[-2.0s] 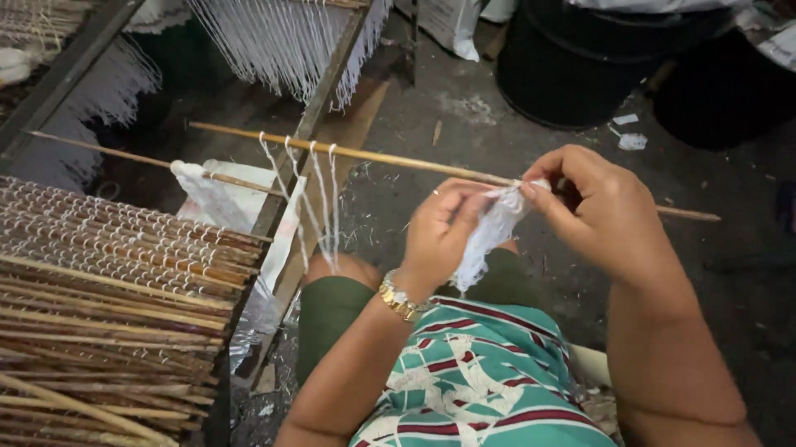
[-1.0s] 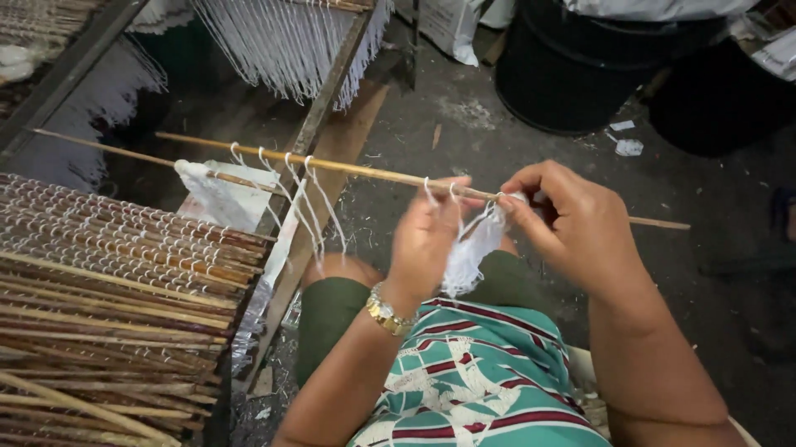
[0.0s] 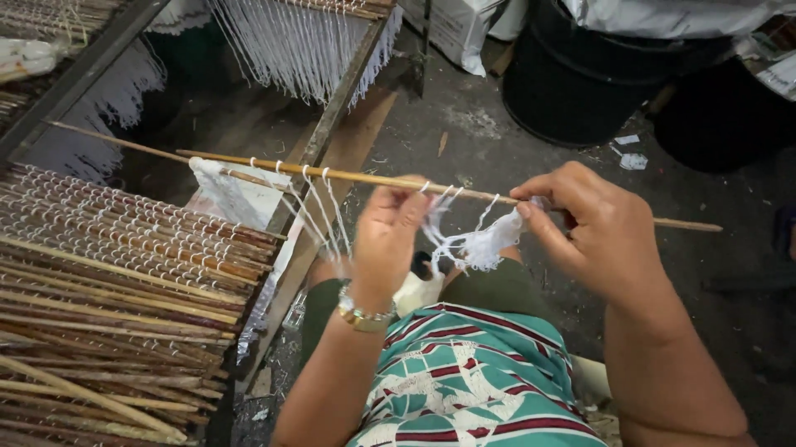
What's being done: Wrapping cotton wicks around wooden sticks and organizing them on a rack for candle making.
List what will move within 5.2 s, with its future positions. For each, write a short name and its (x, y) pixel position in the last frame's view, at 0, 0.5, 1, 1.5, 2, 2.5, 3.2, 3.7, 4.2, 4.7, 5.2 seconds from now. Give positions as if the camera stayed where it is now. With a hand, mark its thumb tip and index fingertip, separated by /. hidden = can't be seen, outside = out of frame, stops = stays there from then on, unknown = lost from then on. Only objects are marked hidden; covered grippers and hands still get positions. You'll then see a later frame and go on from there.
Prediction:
wooden stick with hanging wicks: (445, 190) (420, 182) (449, 175) (491, 66) (448, 166) (412, 161) (381, 164) (374, 166) (370, 158) (370, 155) (375, 155)
bundle of white cotton wicks: (498, 236) (479, 248) (477, 236) (531, 199) (509, 236) (518, 238) (501, 237) (504, 247) (516, 233) (508, 246) (512, 240)
left hand: (427, 202)/(430, 192) (416, 198)/(429, 218) (366, 175)/(375, 192) (367, 233)/(383, 240) (474, 174)/(496, 168) (510, 218)/(522, 213) (494, 211)/(501, 208) (507, 226)/(509, 217) (511, 230)/(510, 220) (475, 205)/(483, 203) (496, 208)/(504, 208)
right hand: (526, 203)/(515, 200) (506, 203)/(500, 197) (520, 190)/(518, 186) (594, 97)/(597, 96) (556, 198)/(545, 187) (571, 204)/(548, 194) (525, 205)/(540, 209) (520, 213)/(537, 209) (535, 199)/(543, 213) (531, 210)/(552, 214) (533, 204)/(556, 213)

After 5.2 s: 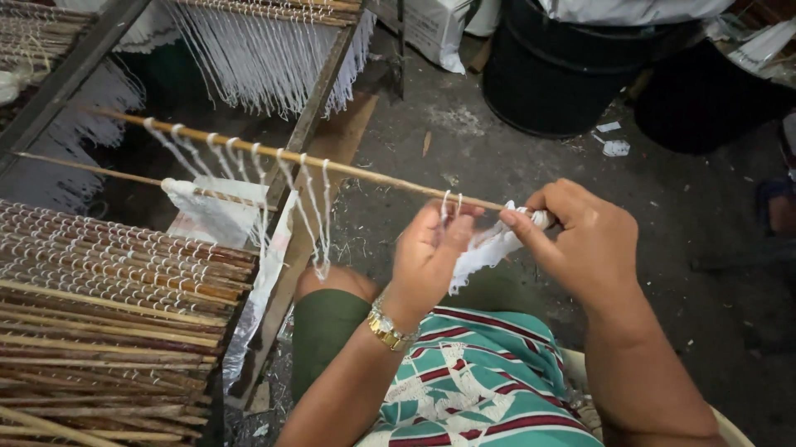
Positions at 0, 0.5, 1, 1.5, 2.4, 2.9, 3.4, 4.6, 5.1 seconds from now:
wooden stick with hanging wicks: (346, 170) (345, 183) (343, 180) (369, 177) (353, 157) (418, 92) (462, 61) (314, 117) (299, 128)
bundle of white cotton wicks: (490, 247) (487, 255) (485, 262) (487, 244) (478, 243) (522, 210) (588, 178) (518, 239) (503, 247)
left hand: (470, 218)/(479, 216) (464, 216)/(471, 208) (465, 221)/(474, 217) (436, 218)/(440, 205) (349, 179)/(367, 194) (370, 212)/(388, 243) (329, 155)/(337, 139) (486, 200)/(500, 201) (499, 214)/(502, 208)
right hand: (507, 210)/(532, 217) (504, 216)/(525, 220) (495, 215)/(525, 220) (541, 208)/(523, 189) (517, 201)/(527, 204) (585, 132)/(597, 136) (645, 107)/(656, 122) (544, 211)/(557, 200) (548, 204)/(552, 202)

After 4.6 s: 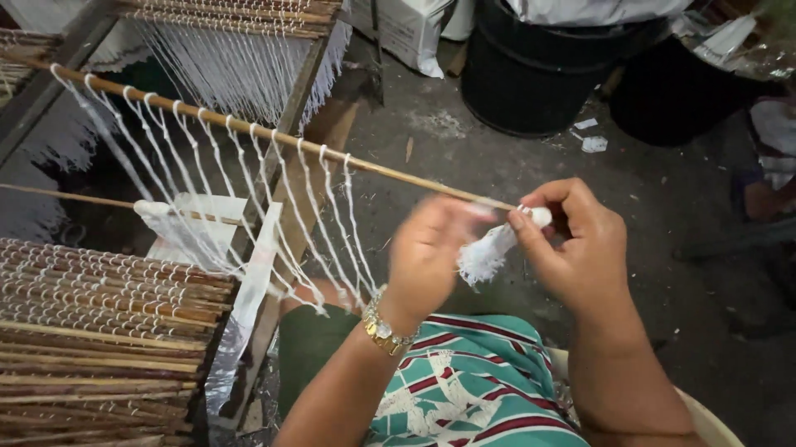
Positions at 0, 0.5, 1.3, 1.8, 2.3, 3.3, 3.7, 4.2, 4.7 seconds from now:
wooden stick with hanging wicks: (280, 137) (265, 148) (239, 157) (256, 155) (348, 44) (247, 160) (239, 153) (245, 147) (163, 158)
bundle of white cotton wicks: (493, 246) (467, 259) (446, 269) (427, 249) (490, 218) (457, 260) (456, 256) (458, 260) (556, 205)
left hand: (457, 210)/(472, 209) (470, 223)/(474, 216) (404, 206)/(421, 224) (349, 189)/(357, 196) (350, 263)/(368, 269) (451, 212)/(460, 204) (463, 217)/(472, 226) (445, 213)/(443, 202) (302, 178)/(321, 175)
right hand: (515, 217)/(528, 206) (518, 211)/(523, 208) (504, 216)/(491, 199) (506, 205)/(501, 193) (581, 114)/(570, 110) (511, 202)/(499, 192) (492, 208)/(494, 199) (503, 204)/(493, 200) (658, 190)/(650, 176)

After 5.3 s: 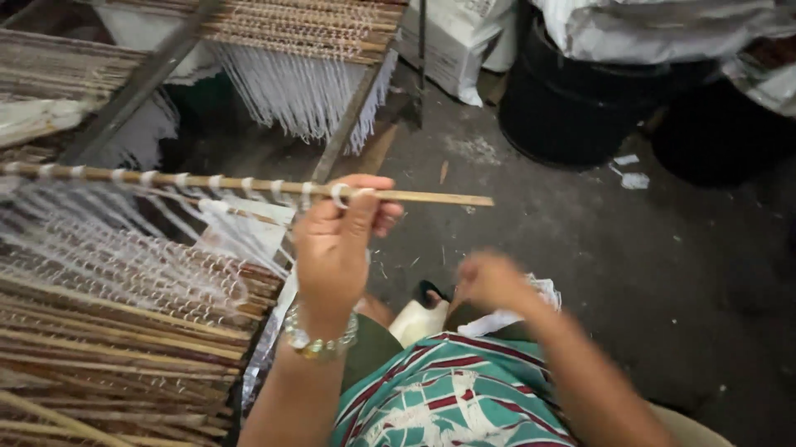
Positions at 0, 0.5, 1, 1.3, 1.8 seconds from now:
wooden stick with hanging wicks: (230, 183) (208, 148) (233, 151) (232, 178) (212, 165)
left hand: (371, 195)/(389, 187) (462, 217)/(467, 193) (424, 212)/(439, 204) (457, 215)/(451, 212) (402, 209)/(416, 232)
right hand: (470, 294)/(465, 274) (484, 201)/(477, 190) (485, 208)/(493, 201) (495, 207)/(494, 204) (490, 213)/(483, 203)

